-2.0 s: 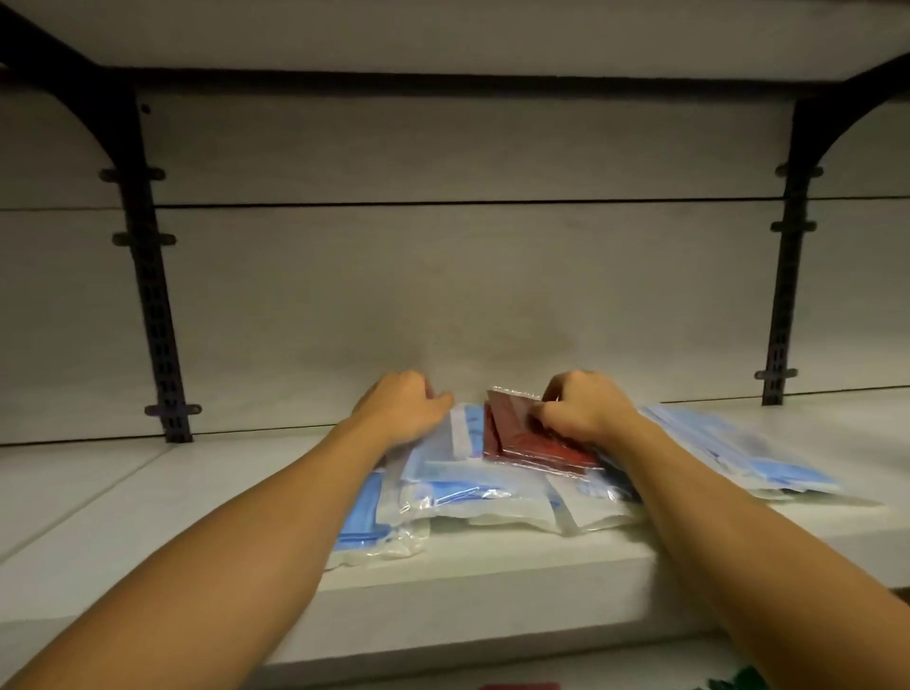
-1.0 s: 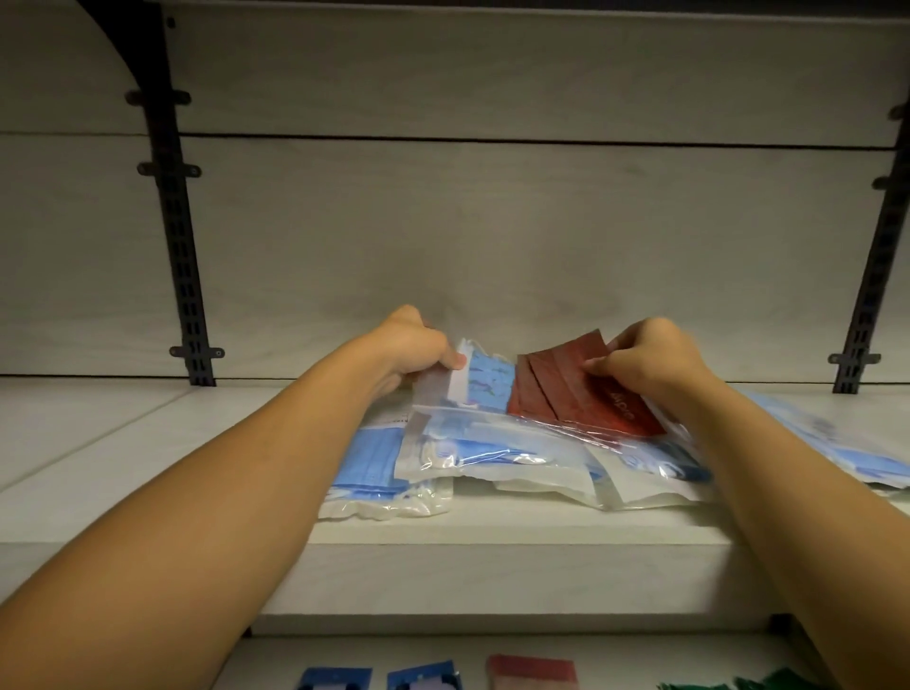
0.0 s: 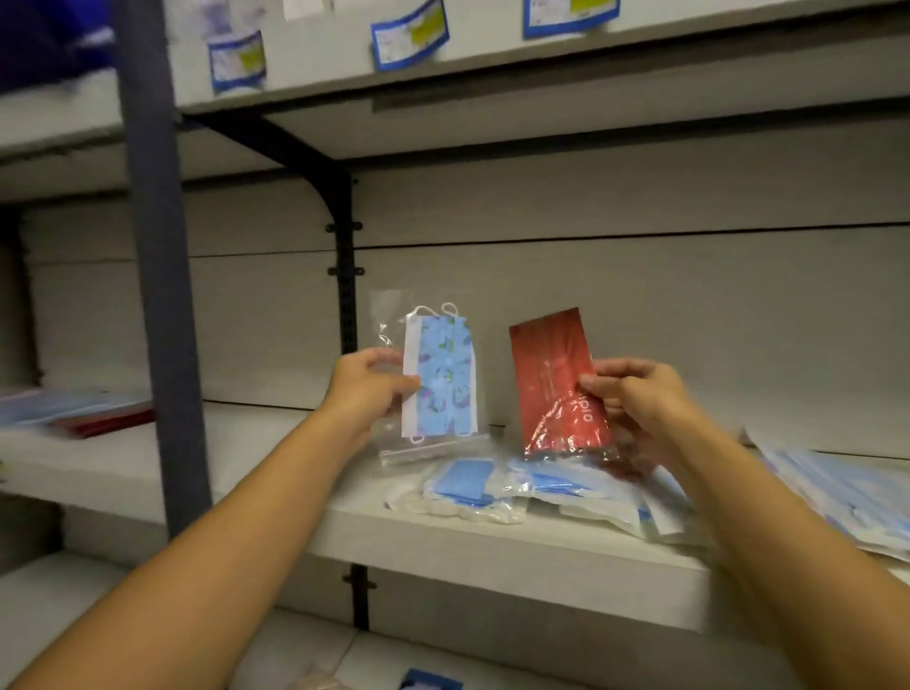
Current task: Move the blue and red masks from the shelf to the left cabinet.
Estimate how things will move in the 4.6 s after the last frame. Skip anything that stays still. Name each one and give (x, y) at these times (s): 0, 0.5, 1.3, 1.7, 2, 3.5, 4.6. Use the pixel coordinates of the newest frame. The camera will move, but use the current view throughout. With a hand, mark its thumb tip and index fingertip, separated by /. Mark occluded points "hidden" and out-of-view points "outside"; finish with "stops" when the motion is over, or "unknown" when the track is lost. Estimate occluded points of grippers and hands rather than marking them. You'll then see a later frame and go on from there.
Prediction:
blue mask with colorful print: (441, 376) (159, 378) outside outside outside (41, 372) (66, 409)
red mask in clear wrapper: (559, 384) (325, 358) outside outside (30, 358) (143, 361) (164, 368)
left hand: (418, 386)/(409, 363) (129, 389)/(112, 369) outside outside outside (45, 375)/(50, 373) (74, 403)/(80, 379)
right hand: (579, 389)/(584, 377) (326, 378)/(330, 359) outside outside (16, 363)/(10, 357) (122, 368)/(110, 361) (144, 375)/(132, 368)

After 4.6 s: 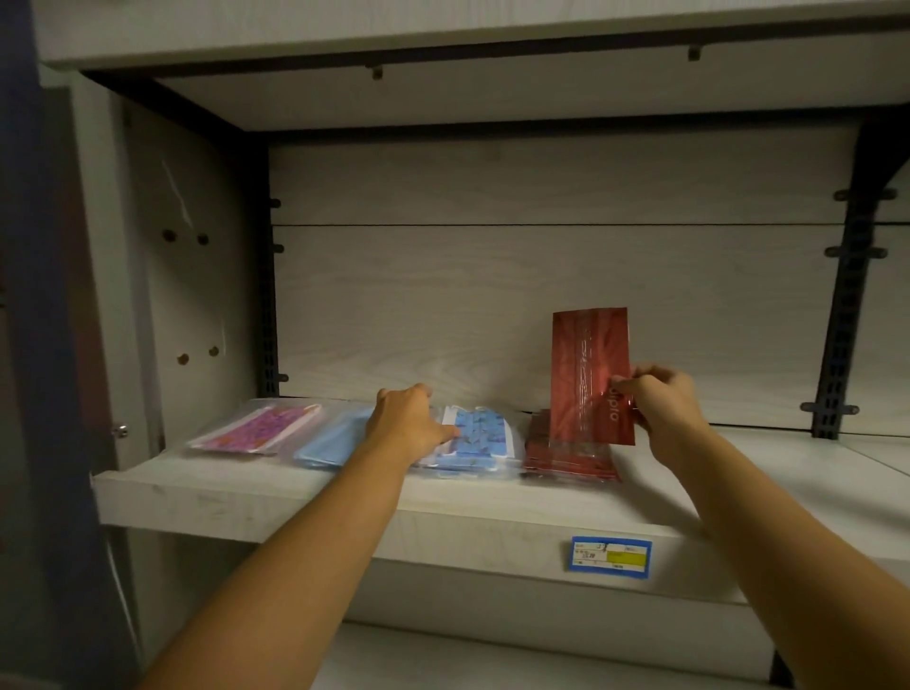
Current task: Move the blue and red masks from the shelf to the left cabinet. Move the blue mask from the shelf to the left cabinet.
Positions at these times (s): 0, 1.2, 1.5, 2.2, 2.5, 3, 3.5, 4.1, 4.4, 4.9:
red mask in clear wrapper: (591, 377) (572, 438) (564, 434) stops
left hand: (462, 427)/(424, 391) (447, 405)/(435, 386) (454, 388)/(455, 378) (864, 510)/(839, 530) outside outside outside outside outside outside
right hand: (613, 389)/(622, 380) (589, 424)/(618, 415) (685, 437)/(702, 416) outside outside outside outside outside outside outside

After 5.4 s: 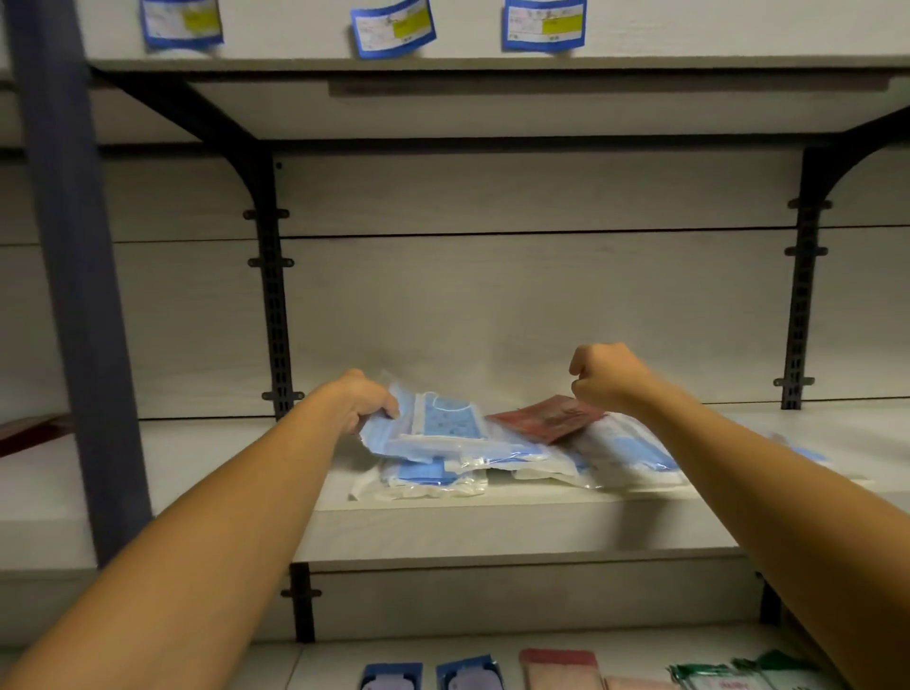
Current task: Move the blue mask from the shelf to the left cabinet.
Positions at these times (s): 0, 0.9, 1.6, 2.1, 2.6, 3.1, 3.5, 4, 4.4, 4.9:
plain light blue mask: (398, 431) (342, 413) (270, 398) (55, 437) outside outside outside outside outside outside
blue mask with faint print: (448, 418) (459, 402) (387, 378) (228, 403) outside outside outside outside outside (17, 462)
left hand: (392, 418)/(378, 402) (324, 404)/(321, 387) (234, 393)/(232, 375) outside outside outside outside outside outside outside
right hand: (586, 385)/(577, 376) (479, 395)/(479, 388) (404, 377)/(409, 369) (251, 399)/(256, 388) outside outside outside outside (17, 408)/(26, 401) (41, 468)/(67, 463)

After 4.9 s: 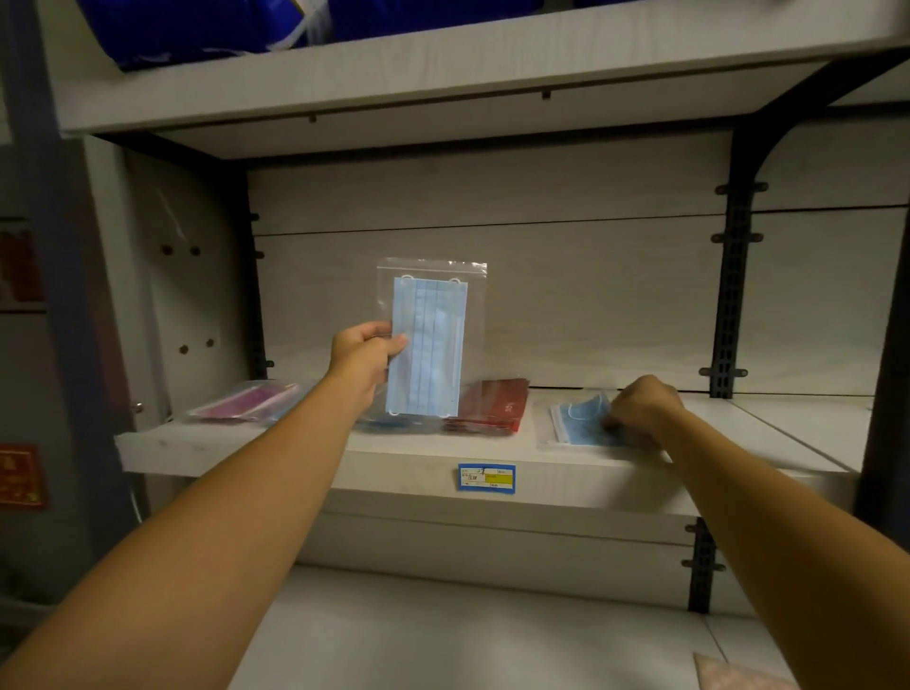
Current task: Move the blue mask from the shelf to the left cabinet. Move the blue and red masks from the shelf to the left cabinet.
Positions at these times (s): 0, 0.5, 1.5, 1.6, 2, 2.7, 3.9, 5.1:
plain light blue mask: (425, 346) (384, 334) (310, 376) (318, 384) (325, 403) stops
left hand: (403, 341)/(397, 328) (363, 328)/(357, 316) (299, 362)/(295, 352) (308, 371)/(306, 361) (310, 397)/(303, 379) (425, 385)/(422, 388) (891, 495)/(882, 479) outside
right hand: (603, 428)/(622, 424) (561, 366)/(560, 335) (434, 371)/(429, 350) (436, 370)/(429, 347) (459, 386)/(463, 367) (570, 400)/(586, 391) outside outside

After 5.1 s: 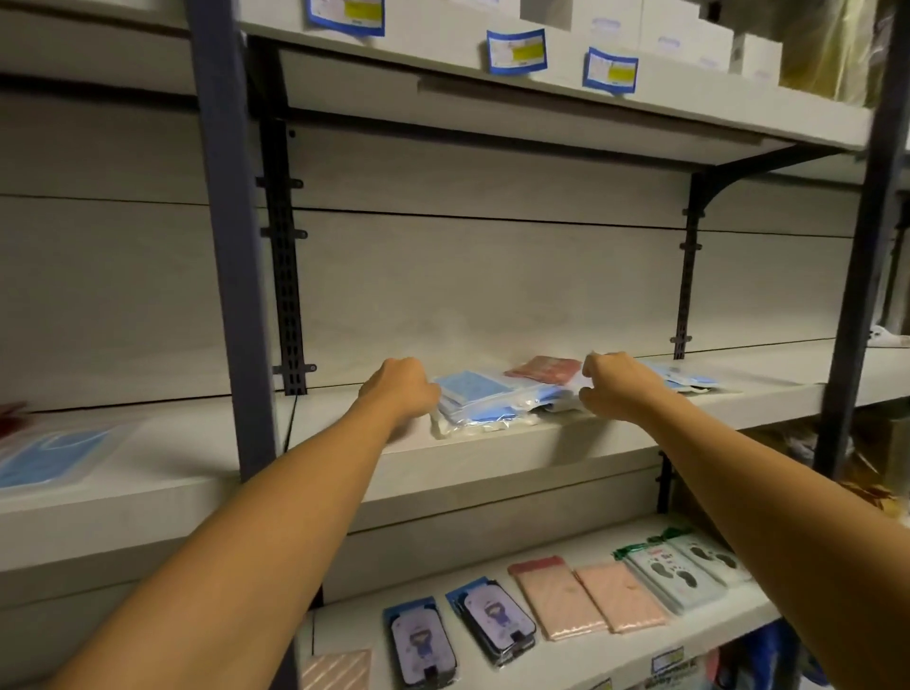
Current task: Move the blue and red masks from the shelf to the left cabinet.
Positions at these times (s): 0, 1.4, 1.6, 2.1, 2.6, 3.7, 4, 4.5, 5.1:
blue mask with faint print: (471, 386) (415, 378) (410, 374) (414, 361) (409, 330) outside outside outside outside
red mask in clear wrapper: (545, 370) (544, 362) (540, 356) (523, 341) (504, 298) (165, 388) (51, 389) (55, 320) (131, 307)
left hand: (428, 388)/(422, 396) (390, 381)/(392, 369) (388, 375)/(387, 363) (388, 365)/(395, 366) (382, 338)/(387, 332) outside outside outside outside
right hand: (585, 393)/(588, 378) (552, 371)/(558, 353) (546, 369)/(562, 333) (537, 341)/(540, 339) (512, 311)/(513, 308) (183, 396)/(198, 384) (84, 397)/(100, 377) (79, 332)/(91, 316) (160, 316)/(159, 311)

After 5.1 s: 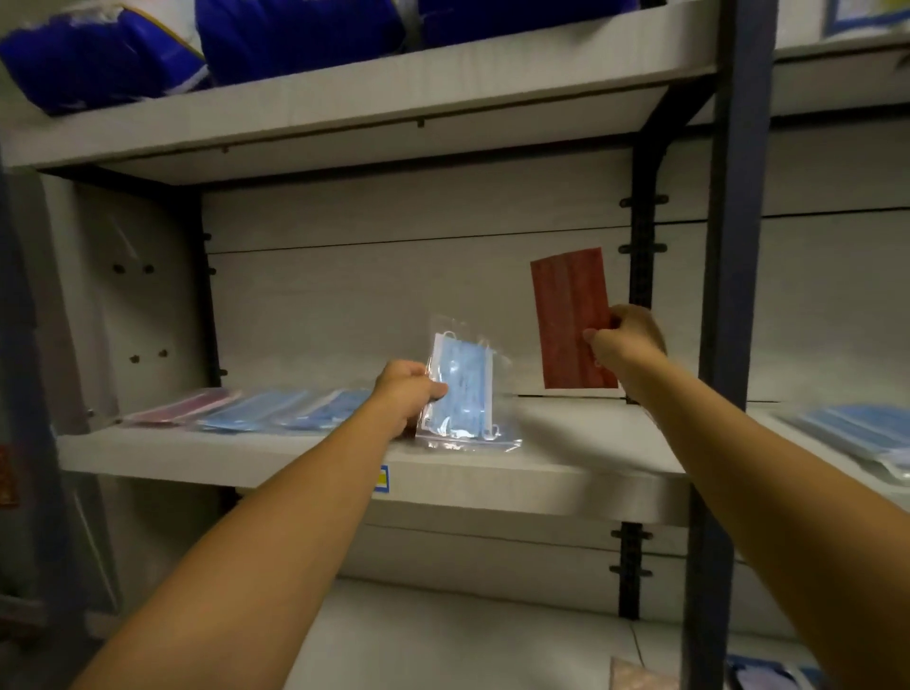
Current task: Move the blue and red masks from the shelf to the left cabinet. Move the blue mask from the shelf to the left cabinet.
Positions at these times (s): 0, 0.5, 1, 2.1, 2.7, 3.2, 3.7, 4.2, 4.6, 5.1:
blue mask with faint print: (459, 387) (481, 428) (473, 428) stops
red mask in clear wrapper: (573, 319) (587, 326) (529, 327) (428, 412) (410, 406) (395, 401) stops
left hand: (446, 394)/(436, 389) (462, 428)/(448, 413) (366, 390)/(364, 387) (302, 379)/(318, 365) (419, 416)/(422, 418) (518, 452)/(518, 442) (737, 508)/(733, 494) (906, 473)/(898, 456) (857, 414)/(843, 422) outside/(815, 425)
right hand: (586, 327)/(586, 322) (593, 336)/(596, 334) (527, 335)/(537, 327) (412, 391)/(438, 391) (520, 411)/(529, 387) (642, 461)/(636, 432) outside outside outside outside

